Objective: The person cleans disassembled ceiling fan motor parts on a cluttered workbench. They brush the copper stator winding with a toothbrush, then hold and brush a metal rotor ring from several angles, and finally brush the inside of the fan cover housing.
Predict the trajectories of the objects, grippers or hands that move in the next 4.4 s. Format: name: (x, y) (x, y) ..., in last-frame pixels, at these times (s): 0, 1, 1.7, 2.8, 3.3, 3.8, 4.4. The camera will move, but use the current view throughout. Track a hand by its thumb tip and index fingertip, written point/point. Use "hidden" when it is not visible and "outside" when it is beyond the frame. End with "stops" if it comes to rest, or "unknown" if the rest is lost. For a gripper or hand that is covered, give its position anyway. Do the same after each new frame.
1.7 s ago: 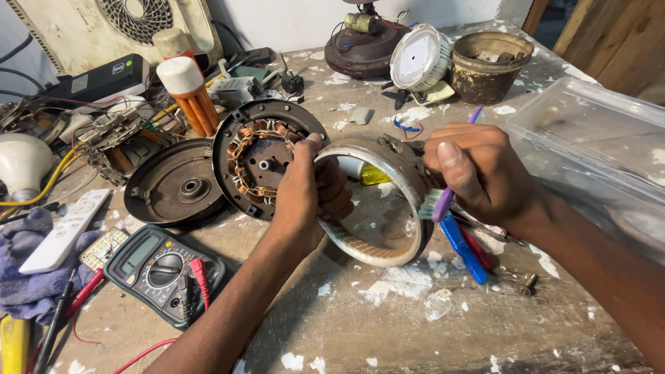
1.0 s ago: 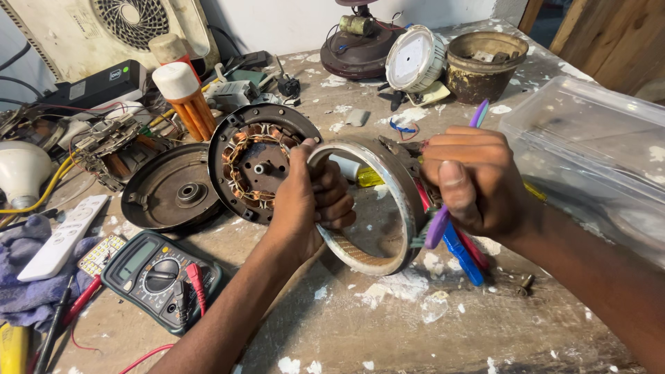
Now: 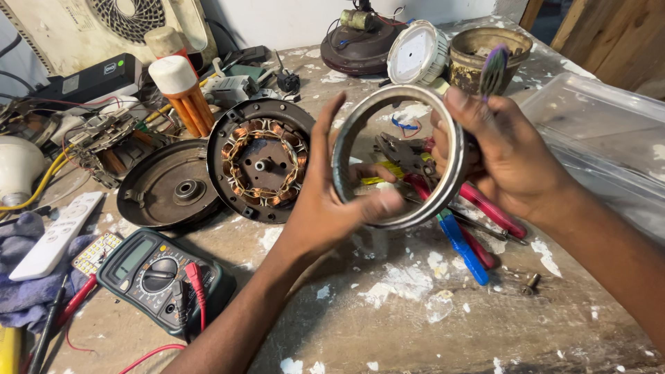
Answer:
metal rotor ring: (400, 157) (383, 128) (394, 127) (389, 122) (396, 125) (390, 125) (381, 123)
purple toothbrush: (488, 99) (471, 118) (460, 145) (454, 161) (472, 159) (464, 174) (466, 175)
left hand: (395, 205)/(338, 96) (380, 183)/(373, 209) (340, 154)/(378, 181) (353, 146)/(404, 179) (356, 146)/(384, 190) (352, 144)/(378, 182) (346, 143)/(384, 169)
right hand: (461, 98)/(448, 138) (441, 121)/(451, 151) (416, 142)/(418, 141) (402, 168)/(421, 151) (395, 187)/(436, 170) (391, 203)/(421, 177) (388, 198)/(425, 180)

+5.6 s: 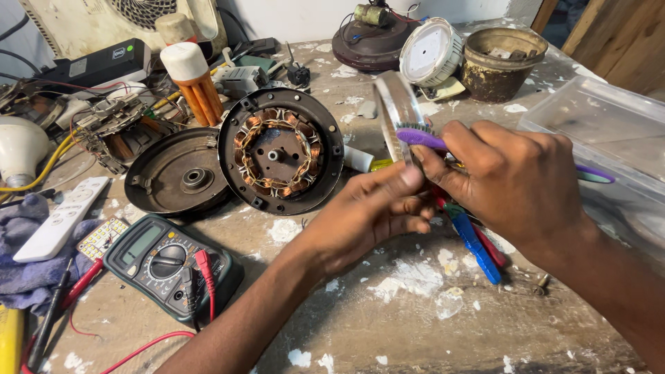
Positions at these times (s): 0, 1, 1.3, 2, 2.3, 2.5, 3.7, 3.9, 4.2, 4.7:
metal rotor ring: (402, 127) (434, 135) (423, 126) (414, 120) (398, 106) (388, 103) (359, 84) (359, 82) (360, 79) (351, 79)
purple toothbrush: (504, 156) (533, 128) (512, 117) (489, 121) (493, 110) (501, 121) (470, 156) (479, 152) (447, 172) (440, 180)
left hand: (406, 176)/(431, 183) (428, 206)/(442, 197) (405, 169)/(421, 182) (384, 159)/(399, 168) (366, 147)/(376, 129) (353, 142)/(367, 134) (329, 135)/(344, 126) (329, 135)/(346, 122) (332, 134)/(348, 115) (333, 136)/(349, 122)
right hand: (421, 157)/(465, 156) (447, 118)/(497, 139) (469, 87)/(485, 109) (450, 107)/(456, 84) (463, 104)/(478, 101) (465, 111)/(473, 104) (456, 152)/(420, 139) (457, 149)/(426, 130) (427, 172)/(406, 144) (414, 181)/(400, 151)

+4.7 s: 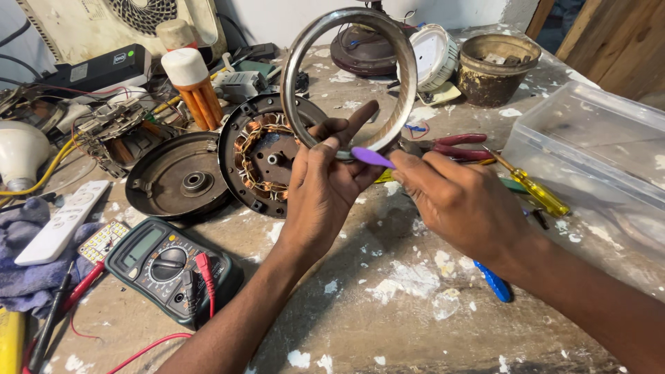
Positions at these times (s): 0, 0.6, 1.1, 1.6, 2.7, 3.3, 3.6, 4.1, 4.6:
metal rotor ring: (349, 84) (352, 84) (408, 104) (405, 145) (343, 121) (349, 128) (346, 125) (336, 124) (361, 126)
purple toothbrush: (436, 183) (427, 186) (482, 130) (492, 139) (455, 175) (423, 198) (449, 182) (368, 259) (370, 273)
left hand: (331, 139)/(347, 127) (330, 140)/(348, 127) (373, 157)/(395, 138) (311, 120)/(415, 152) (245, 133)/(364, 104) (256, 133)/(371, 105) (252, 137)/(361, 102) (257, 139)/(348, 108) (290, 140)/(376, 125)
right hand: (412, 184)/(398, 155) (400, 192)/(389, 164) (451, 116)/(466, 99) (465, 118)/(465, 83) (415, 172)/(422, 171) (388, 203)/(401, 195) (414, 178)/(430, 174) (338, 214)/(341, 255) (340, 193)/(338, 237)

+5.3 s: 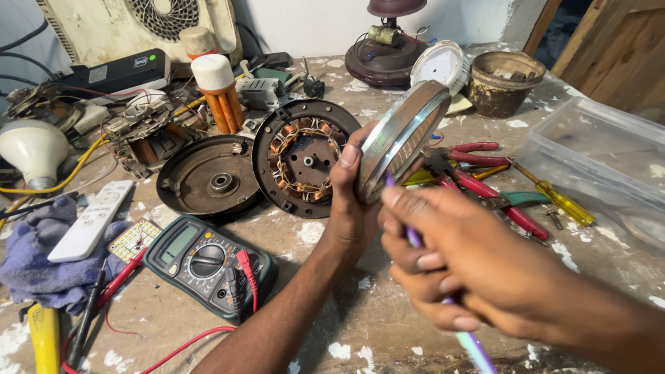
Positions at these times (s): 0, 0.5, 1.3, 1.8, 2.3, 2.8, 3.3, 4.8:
metal rotor ring: (403, 141) (394, 138) (394, 142) (416, 157) (410, 152) (409, 147) (405, 150) (433, 169)
purple toothbrush: (434, 275) (415, 271) (429, 227) (539, 125) (566, 84) (571, 84) (576, 94) (491, 208)
left hand: (343, 152)/(383, 125) (337, 145)/(377, 121) (329, 137)/(409, 135) (352, 132)/(428, 141) (348, 133)/(421, 154) (347, 126)/(404, 177) (340, 127)/(384, 186) (397, 169)/(394, 137)
right hand: (396, 191)/(402, 238) (380, 220)/(392, 259) (404, 202)/(407, 233) (475, 145)/(461, 121) (511, 99)/(504, 85) (521, 101)/(521, 96) (529, 113)/(529, 93) (456, 212)/(464, 195)

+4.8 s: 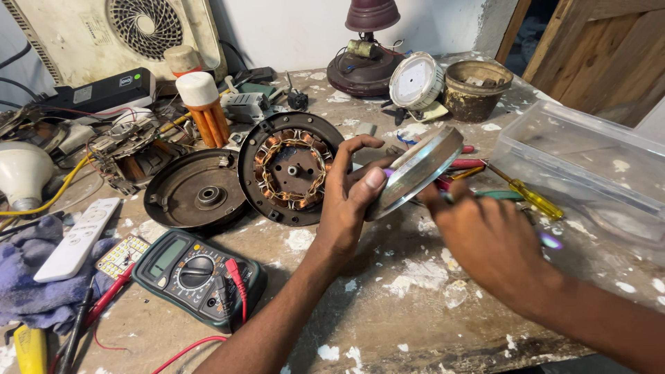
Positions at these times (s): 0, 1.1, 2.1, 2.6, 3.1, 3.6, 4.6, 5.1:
metal rotor ring: (414, 172) (383, 158) (381, 163) (378, 163) (391, 165) (399, 173) (400, 180) (406, 165)
purple toothbrush: (473, 208) (432, 240) (433, 239) (436, 207) (480, 186) (458, 219) (457, 215) (550, 148)
left hand: (378, 174)/(376, 144) (320, 156)/(363, 132) (320, 159)/(360, 137) (333, 149)/(377, 158) (357, 146)/(370, 159) (377, 156)/(377, 204) (379, 160)/(384, 206) (388, 158)/(360, 203)
right hand: (440, 214)/(447, 197) (379, 202)/(370, 231) (380, 194)/(377, 225) (405, 203)/(410, 207) (452, 170)/(446, 141) (427, 199)/(434, 186) (419, 196)/(426, 204) (505, 168)/(490, 154)

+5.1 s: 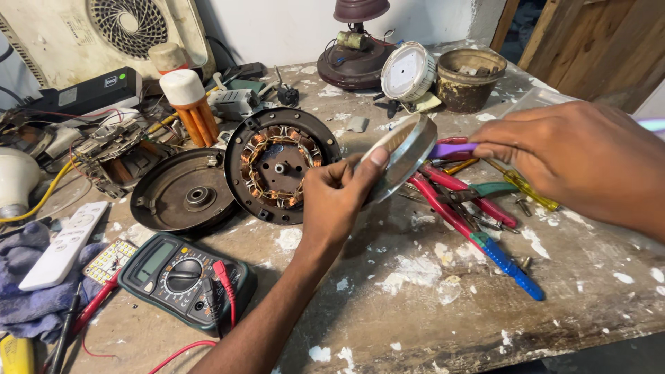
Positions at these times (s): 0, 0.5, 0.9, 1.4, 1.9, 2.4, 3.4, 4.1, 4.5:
metal rotor ring: (398, 159) (393, 162) (392, 159) (389, 158) (389, 160) (380, 153) (409, 175) (417, 183) (415, 188)
purple toothbrush: (545, 137) (547, 131) (534, 154) (515, 208) (462, 237) (449, 252) (464, 143) (470, 126) (552, 119)
left hand: (379, 152)/(353, 199) (428, 221)/(372, 175) (425, 214)/(372, 170) (417, 208)/(360, 179) (409, 224)/(392, 155) (397, 200)/(385, 142) (433, 234)/(371, 130) (432, 241)/(381, 134) (430, 249)/(392, 146)
right hand: (500, 158)/(484, 144) (530, 153)/(487, 139) (519, 160)/(486, 157) (473, 218)/(457, 196) (402, 228)/(411, 240) (401, 233)/(408, 231) (441, 170)/(423, 156) (438, 143)/(419, 129) (514, 137)/(492, 122)

